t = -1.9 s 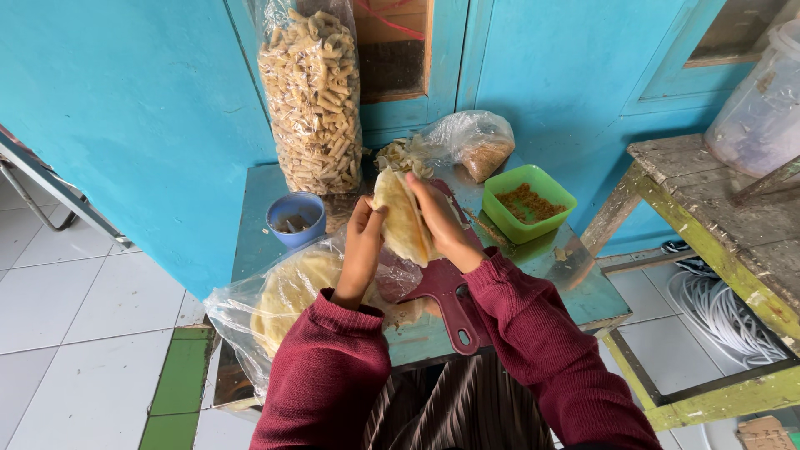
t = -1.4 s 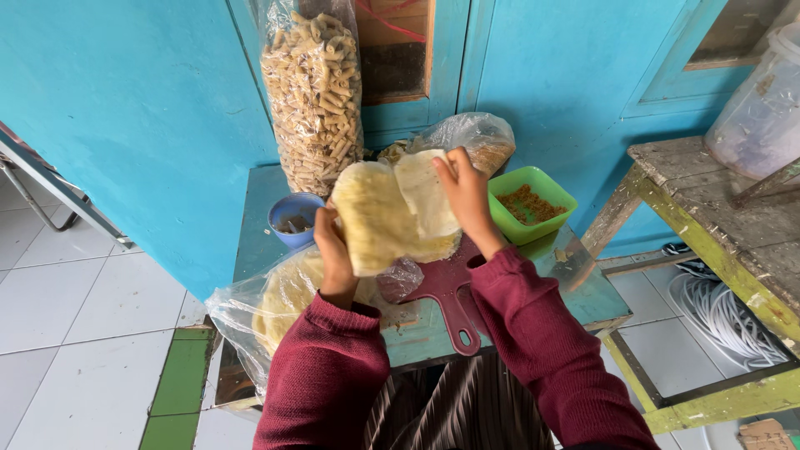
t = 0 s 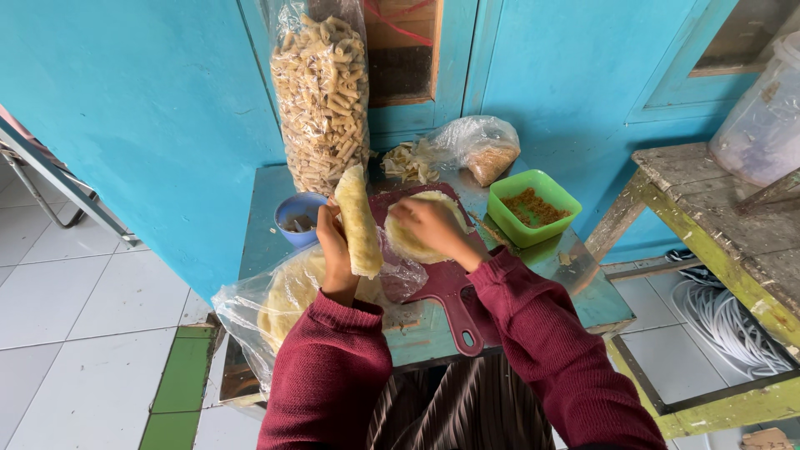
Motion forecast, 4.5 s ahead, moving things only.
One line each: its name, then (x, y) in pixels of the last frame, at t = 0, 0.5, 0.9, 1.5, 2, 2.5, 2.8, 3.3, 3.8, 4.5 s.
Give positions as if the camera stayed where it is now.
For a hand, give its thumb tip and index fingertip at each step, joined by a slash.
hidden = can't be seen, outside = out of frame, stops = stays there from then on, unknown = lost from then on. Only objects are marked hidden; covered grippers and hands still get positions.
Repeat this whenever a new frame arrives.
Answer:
bunch of thin pale yellow pastry wrappers: (359, 222) (362, 224) (363, 224) (363, 225) (389, 205) (390, 200) (387, 203) stops
left hand: (333, 204)/(353, 194) (336, 205)/(357, 193) (339, 205)/(362, 201) (339, 203)/(364, 200) (376, 205)/(379, 199) (383, 206)/(386, 192) (398, 217)/(394, 203) (389, 207)/(390, 207) (396, 211)/(388, 225) (398, 213)/(397, 212)
right hand: (394, 217)/(395, 214) (412, 201)/(412, 196) (411, 202)/(414, 197) (409, 189)/(406, 187) (411, 193)/(404, 186) (403, 209)/(408, 196) (402, 207)/(399, 194) (411, 197)/(407, 191) (411, 200)/(411, 193) (415, 189)/(414, 185)

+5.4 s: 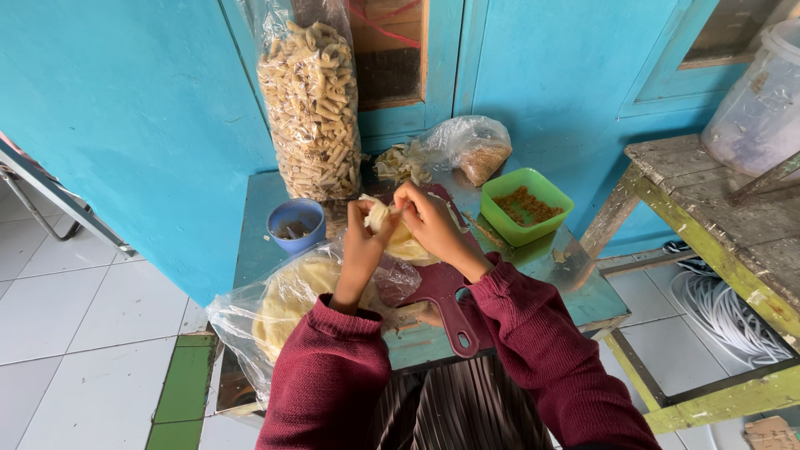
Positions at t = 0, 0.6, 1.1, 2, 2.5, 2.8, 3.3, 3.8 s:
bunch of thin pale yellow pastry wrappers: (381, 219) (395, 228) (390, 225) (340, 224) (349, 226) (365, 216) (373, 203) (392, 215)
single thin round pastry wrapper: hidden hidden (426, 227) (436, 200) (419, 229) (420, 235) stops
left hand: (395, 215)/(380, 210) (385, 222)/(380, 210) (382, 215)/(384, 201) (318, 197)/(316, 184) (332, 200)/(331, 188) (338, 199)/(339, 195) (365, 208)/(372, 202) (387, 213)/(384, 205)
right hand: (405, 210)/(403, 205) (391, 212)/(403, 190) (399, 199)/(397, 203) (433, 159)/(428, 159) (390, 225)/(395, 217) (402, 195)/(400, 195) (383, 215)/(389, 202) (399, 204)/(402, 194)

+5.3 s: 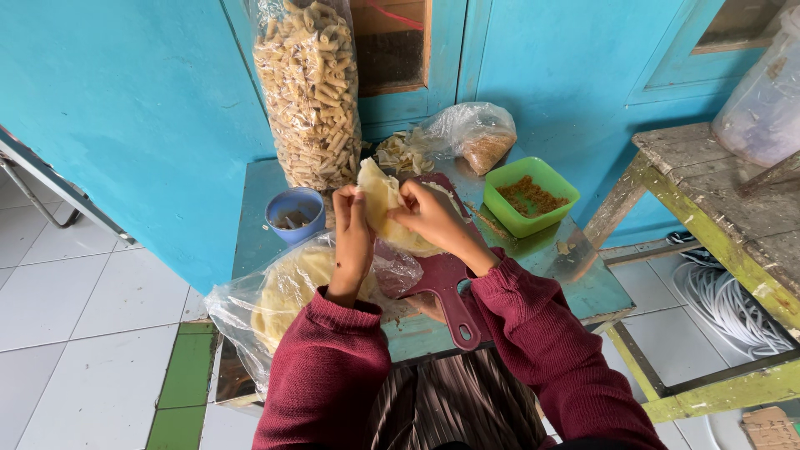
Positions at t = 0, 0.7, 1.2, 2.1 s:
bunch of thin pale yellow pastry wrappers: (382, 205) (375, 200) (374, 189) (373, 206)
left hand: (356, 195)/(359, 193) (367, 204)/(373, 189) (363, 204)/(368, 181) (341, 194)/(342, 178)
right hand: (385, 213)/(402, 205) (404, 201)/(395, 205) (381, 213)/(382, 209) (438, 166)/(431, 167)

